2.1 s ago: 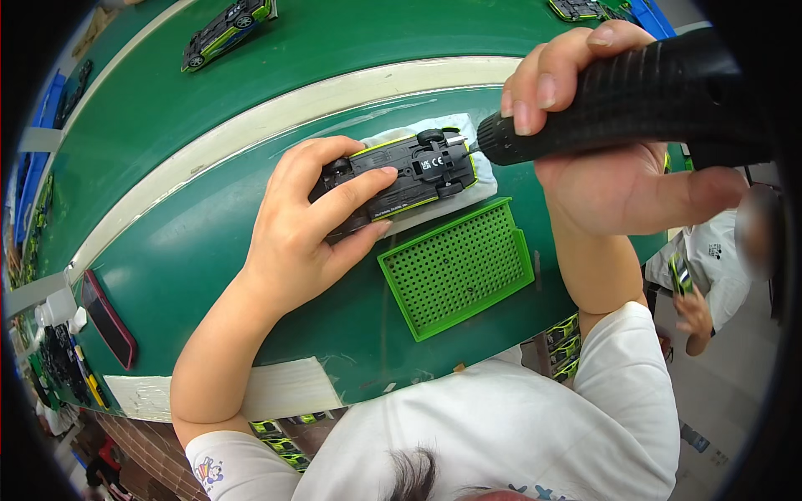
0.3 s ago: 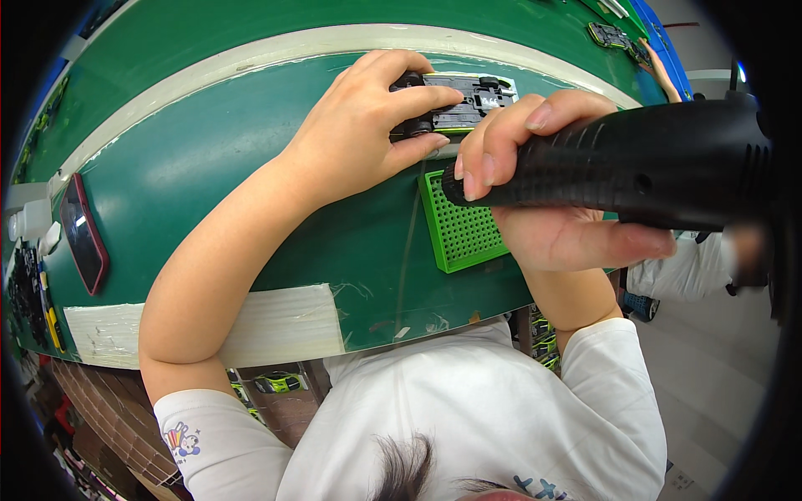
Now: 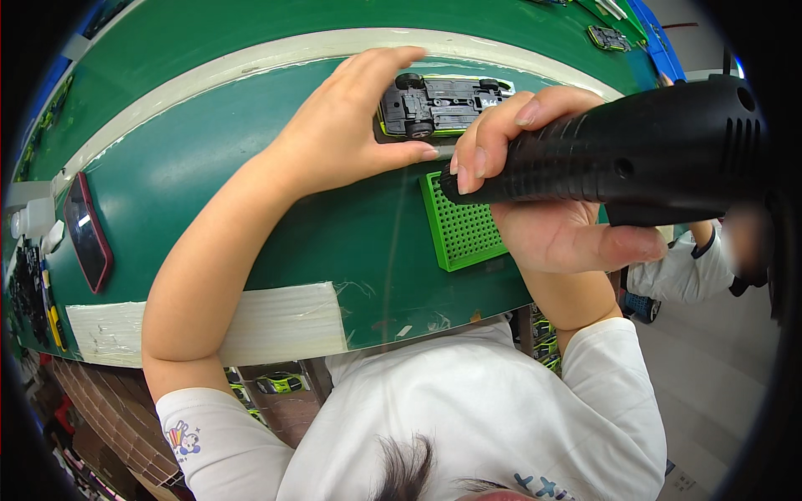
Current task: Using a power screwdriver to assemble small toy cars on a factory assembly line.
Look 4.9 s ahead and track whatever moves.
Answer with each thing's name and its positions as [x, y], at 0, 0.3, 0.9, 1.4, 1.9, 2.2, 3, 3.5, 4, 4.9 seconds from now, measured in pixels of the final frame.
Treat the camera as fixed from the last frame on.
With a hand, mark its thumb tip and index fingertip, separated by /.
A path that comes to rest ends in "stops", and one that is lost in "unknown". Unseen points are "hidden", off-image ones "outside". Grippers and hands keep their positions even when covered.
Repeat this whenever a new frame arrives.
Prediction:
black power screwdriver: [614, 153] [612, 145] [585, 14] outside outside outside [726, 140] [713, 135] [705, 198] [707, 378]
lime and black toy car: [445, 106] [439, 107] [444, 108] [442, 110] [440, 114] [434, 107] [138, 245] [212, 139] [195, 398] [318, 375]
left hand: [421, 144]/[429, 66] [405, 152]/[389, 76] [413, 153]/[398, 83] [416, 152]/[402, 85] [413, 152]/[397, 92] [410, 141]/[406, 74] [164, 256]/[123, 224] [219, 94]/[189, 70] [188, 422]/[170, 366] [291, 426]/[256, 318]

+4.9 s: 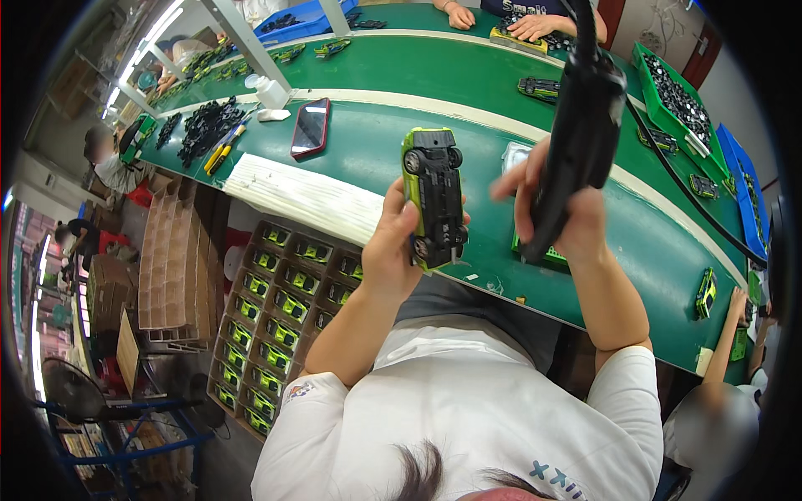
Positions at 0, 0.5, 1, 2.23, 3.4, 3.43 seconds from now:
black power screwdriver: [579, 144] [509, 143] [506, 138] [564, 133] [645, 172] [649, 176]
lime and black toy car: [434, 198] [472, 209] [463, 199] [449, 211] [335, 358] [333, 356]
left hand: [407, 202]/[427, 164] [496, 246]/[460, 171] [474, 224]/[438, 160] [444, 196]/[451, 178] [326, 346]/[306, 355] [328, 344]/[307, 351]
right hand: [578, 193]/[510, 175] [467, 218]/[488, 161] [464, 213]/[482, 160] [493, 191]/[495, 138] [670, 122]/[660, 117] [670, 122]/[660, 117]

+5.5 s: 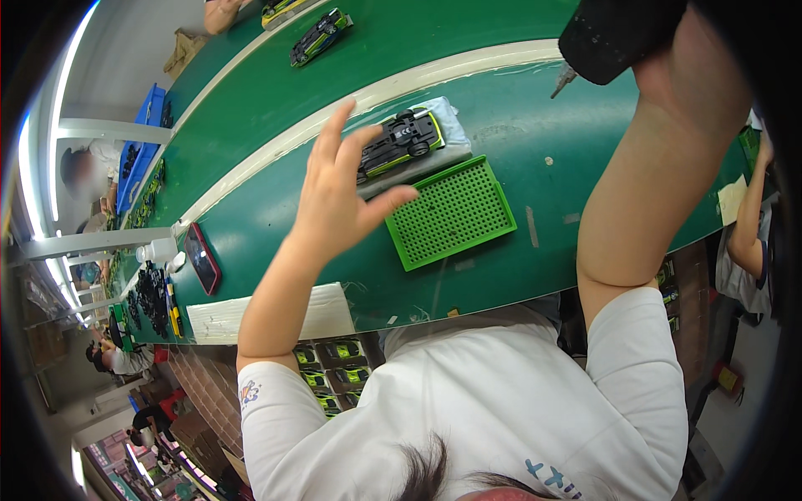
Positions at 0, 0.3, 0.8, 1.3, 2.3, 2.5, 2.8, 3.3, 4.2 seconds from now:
green perforated screw tray: [451, 213] [451, 213] [586, 143] [706, 117] [726, 118] [731, 118] [738, 119] stops
left hand: [407, 188]/[373, 143] [404, 262]/[379, 206] [519, 193]/[533, 134] [674, 122]/[661, 70] [639, 133]/[634, 103] [631, 140]/[624, 106] [611, 154]/[598, 101] [615, 162]/[602, 111] [607, 146]/[601, 119]

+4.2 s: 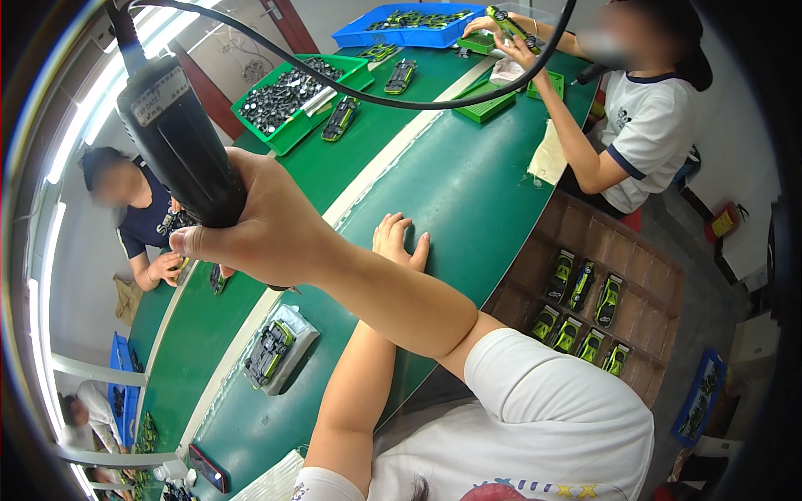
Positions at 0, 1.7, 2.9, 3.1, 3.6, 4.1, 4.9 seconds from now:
black power screwdriver: [188, 150] [363, 144] [247, 277] [267, 277] [266, 335] [258, 355] [250, 353]
green perforated screw tray: hidden [420, 214] [310, 412] stops
left hand: [422, 236]/[406, 220] [433, 238]/[391, 187] [285, 386]/[259, 358] [291, 367]/[275, 343] [289, 364]/[274, 340] stops
right hand: [173, 246]/[183, 202] [307, 92]/[315, 115] [235, 277]/[237, 271] [260, 279]/[259, 269] [263, 344]/[231, 313] [298, 394]/[234, 353] [286, 392]/[235, 352]

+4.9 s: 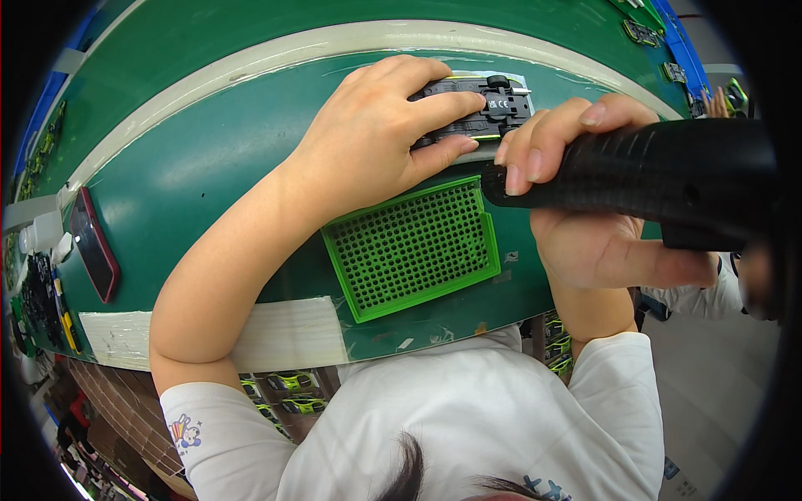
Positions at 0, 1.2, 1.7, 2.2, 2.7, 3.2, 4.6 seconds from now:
black power screwdriver: [639, 169] [671, 78] [668, 85] [681, 136] [645, 170] [645, 179] outside
lime and black toy car: [461, 110] [469, 114] [467, 112] [466, 111] [459, 112] [461, 112] [437, 115]
right hand: [687, 331]/[597, 110] [756, 264]/[674, 37] [748, 228]/[638, 55] [759, 315]/[697, 69] [717, 306]/[598, 125] [701, 324]/[586, 136] unknown

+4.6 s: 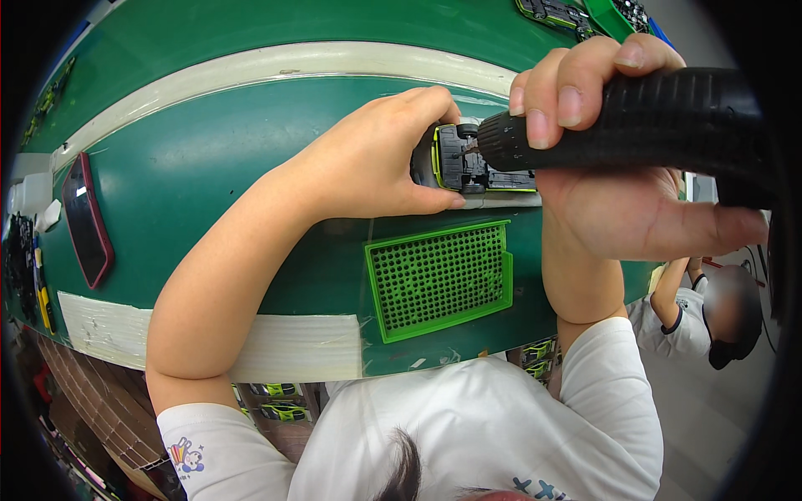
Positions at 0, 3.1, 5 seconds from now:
black power screwdriver: [633, 121] hidden [680, 275]
lime and black toy car: [486, 160] [289, 425] hidden
lime and black toy car: hidden outside [470, 135]
left hand: [450, 197]/[450, 125] [278, 419]/[268, 430] [491, 181]/[502, 145]

